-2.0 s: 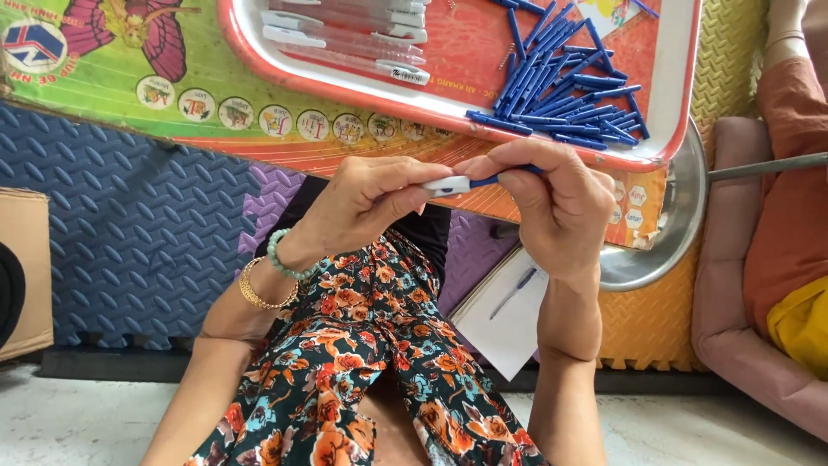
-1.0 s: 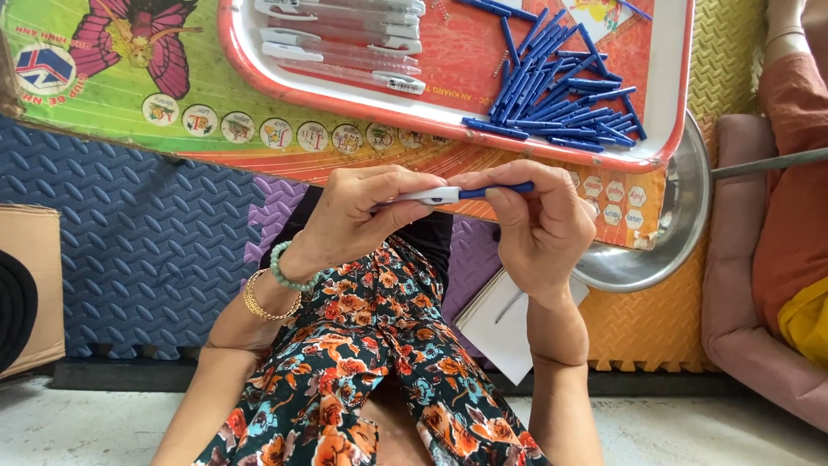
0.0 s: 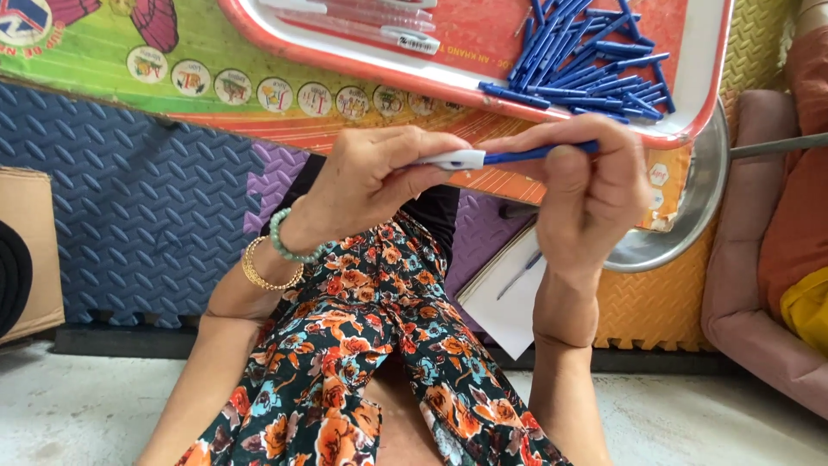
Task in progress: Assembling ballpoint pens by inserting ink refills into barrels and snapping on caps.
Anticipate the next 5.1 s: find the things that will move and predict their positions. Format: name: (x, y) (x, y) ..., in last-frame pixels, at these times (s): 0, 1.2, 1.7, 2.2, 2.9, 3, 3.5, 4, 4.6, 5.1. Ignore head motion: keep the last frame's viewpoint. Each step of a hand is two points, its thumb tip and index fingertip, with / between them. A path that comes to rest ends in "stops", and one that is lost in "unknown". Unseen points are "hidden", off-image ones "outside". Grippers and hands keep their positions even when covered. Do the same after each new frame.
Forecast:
clear pen barrel with white clip: (446, 160) (452, 158) (450, 158) (441, 135) (444, 137) (446, 137) (450, 148) (455, 156) (504, 179) (527, 219)
blue pen plunger tube: (540, 153) (530, 150) (530, 153) (574, 124) (535, 126) (535, 125) (525, 142) (530, 153) (555, 193) (573, 222)
left hand: (449, 178)/(462, 145) (453, 174)/(467, 138) (456, 177)/(467, 140) (451, 152)/(459, 121) (456, 153)/(466, 122) (456, 153)/(466, 122) (460, 161)/(471, 133) (463, 169)/(479, 138) (481, 187)/(506, 160) (494, 223)/(520, 197)
right hand: (562, 147)/(547, 136) (542, 146)/(540, 135) (546, 155)/(546, 132) (619, 120)/(614, 95) (560, 116)/(559, 93) (555, 117)/(555, 93) (544, 121)/(539, 118) (529, 147)/(534, 133) (546, 224)/(544, 154) (568, 223)/(526, 201)

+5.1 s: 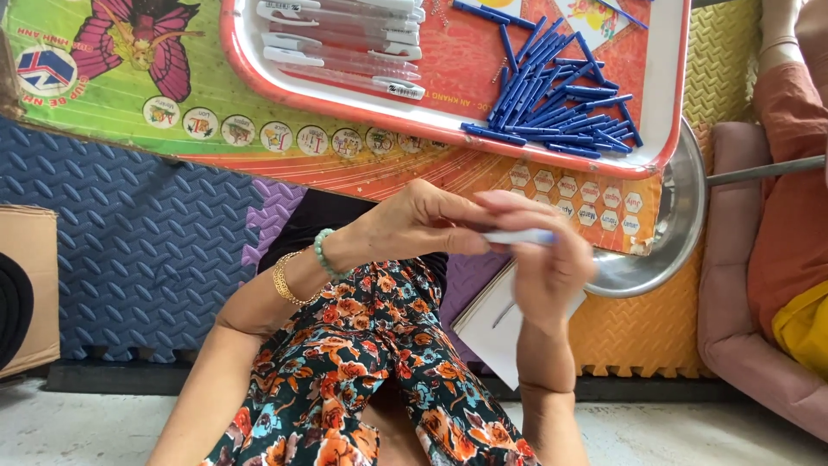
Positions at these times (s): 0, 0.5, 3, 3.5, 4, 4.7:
clear pen barrel with white clip: (510, 237) (535, 261) hidden hidden hidden hidden
blue pen plunger tube: (550, 238) (582, 259) hidden hidden hidden hidden
thin blue ink refill: hidden hidden (591, 51) (580, 71) (560, 84) (508, 83)
left hand: (480, 242)/(503, 217) (507, 266)/(532, 249) unknown
right hand: (544, 239)/(507, 221) (547, 275)/(516, 244) (602, 82)/(596, 66) (588, 101)/(586, 82) (582, 106)/(581, 96) (559, 102)/(544, 88)

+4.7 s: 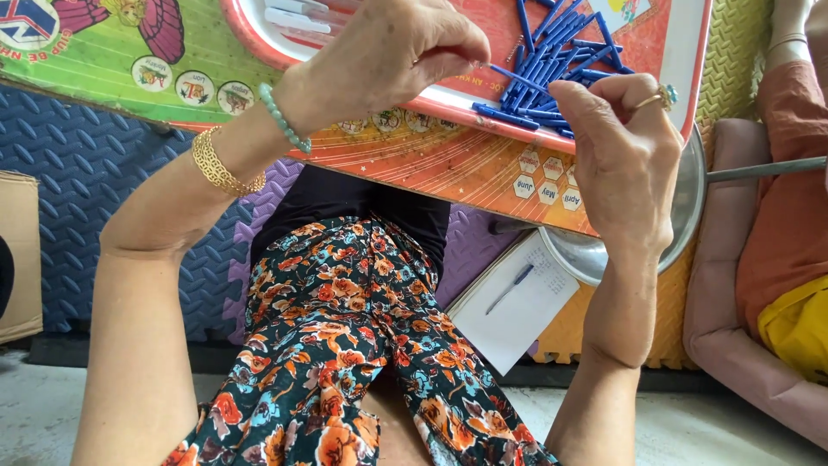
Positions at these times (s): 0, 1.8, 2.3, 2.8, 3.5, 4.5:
thin blue ink refill: (520, 79) hidden hidden outside outside (495, 14)

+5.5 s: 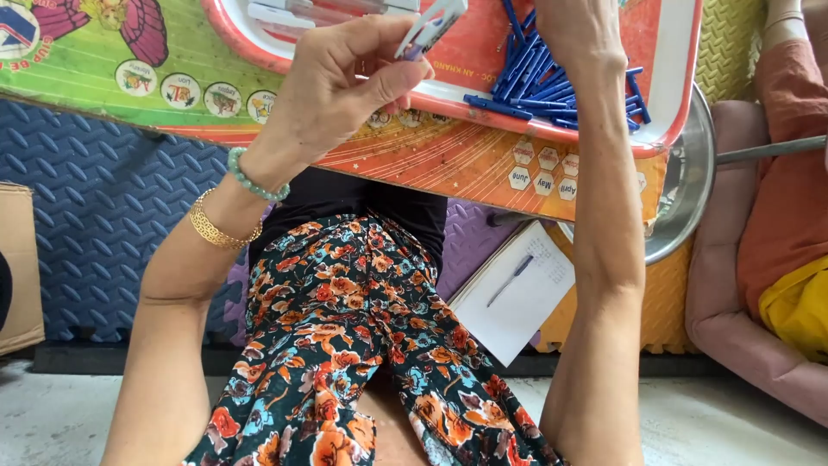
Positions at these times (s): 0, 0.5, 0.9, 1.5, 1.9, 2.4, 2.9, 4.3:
clear pen barrel with white clip: (424, 34) (413, 56) (423, 76) (427, 83) (435, 90) (432, 96) (433, 93) (470, 104)
blue pen plunger tube: hidden (536, 38) (512, 68) (532, 59) (529, 74) (520, 81) (562, 70) hidden
left hand: (421, 72)/(437, 26) (413, 79)/(430, 34) (422, 97)/(443, 61) (427, 103)/(451, 71) (435, 107)/(453, 74) (433, 117)/(456, 87) (430, 113)/(448, 80) (472, 128)/(493, 98)
right hand: outside (562, 33)/(555, 29) (545, 55)/(533, 53) (537, 47)/(549, 29) (526, 61)/(536, 47) (523, 80)/(529, 57) (581, 52)/(608, 46) (534, 124)/(533, 81)

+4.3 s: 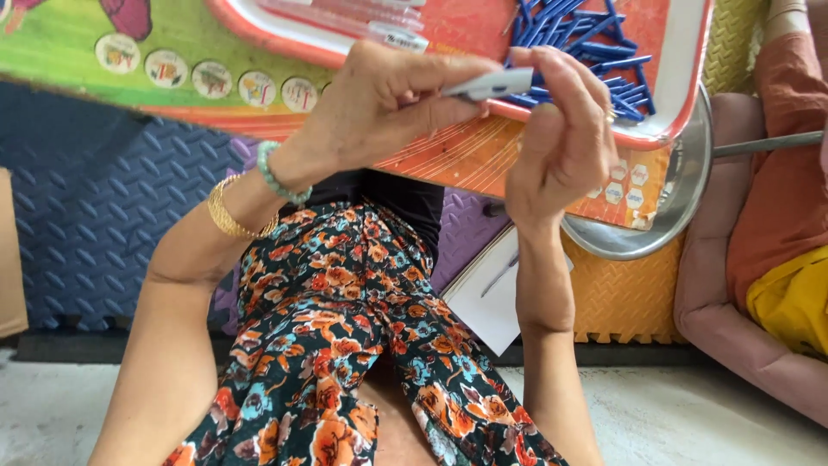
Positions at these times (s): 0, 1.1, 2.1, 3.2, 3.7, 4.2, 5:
clear pen barrel with white clip: (479, 87) (472, 114) (463, 120) (467, 106) (467, 108) (457, 108) (453, 102)
blue pen plunger tube: hidden hidden (525, 115) hidden hidden (563, 96) (552, 99)
left hand: (479, 112)/(502, 80) (471, 137)/(493, 99) (464, 140)/(488, 110) (469, 124)/(486, 94) (464, 128)/(489, 95) (460, 131)/(477, 101) (454, 128)/(471, 104)
right hand: (548, 108)/(548, 63) (534, 101)/(520, 88) (531, 110)/(512, 100) (537, 89)/(537, 98) (524, 97)/(531, 91) (634, 73)/(619, 87) (606, 94)/(602, 105)

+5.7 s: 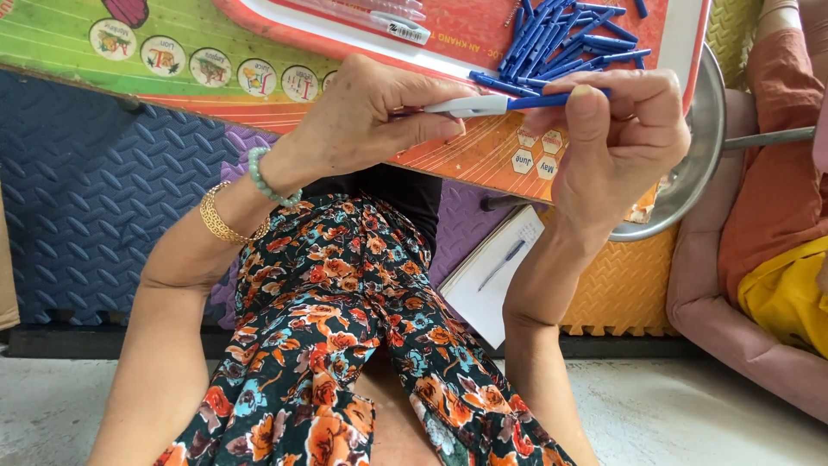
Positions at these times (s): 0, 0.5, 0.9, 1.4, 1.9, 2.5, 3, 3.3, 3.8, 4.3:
clear pen barrel with white clip: (455, 107) (461, 109) (464, 108) (467, 111) (471, 109) (476, 106) stops
blue pen plunger tube: (556, 98) (552, 102) (560, 100) (552, 103) (560, 99) (546, 101) (528, 96) stops
left hand: (458, 131)/(478, 100) (462, 133)/(484, 100) (464, 133)/(486, 101) (467, 133)/(489, 97) (467, 132)/(487, 93) (470, 133)/(490, 98) (471, 124)/(494, 91) (479, 124)/(502, 89) (471, 124)/(490, 94) (469, 131)/(494, 91)
right hand: (586, 84)/(593, 96) (574, 88)/(577, 90) (591, 93)/(593, 88) (570, 114)/(582, 103) (592, 99)/(608, 95) (555, 92)/(573, 105) (548, 90)/(556, 92) (532, 110)/(531, 94) (547, 95)/(546, 101) (546, 106)/(533, 92)

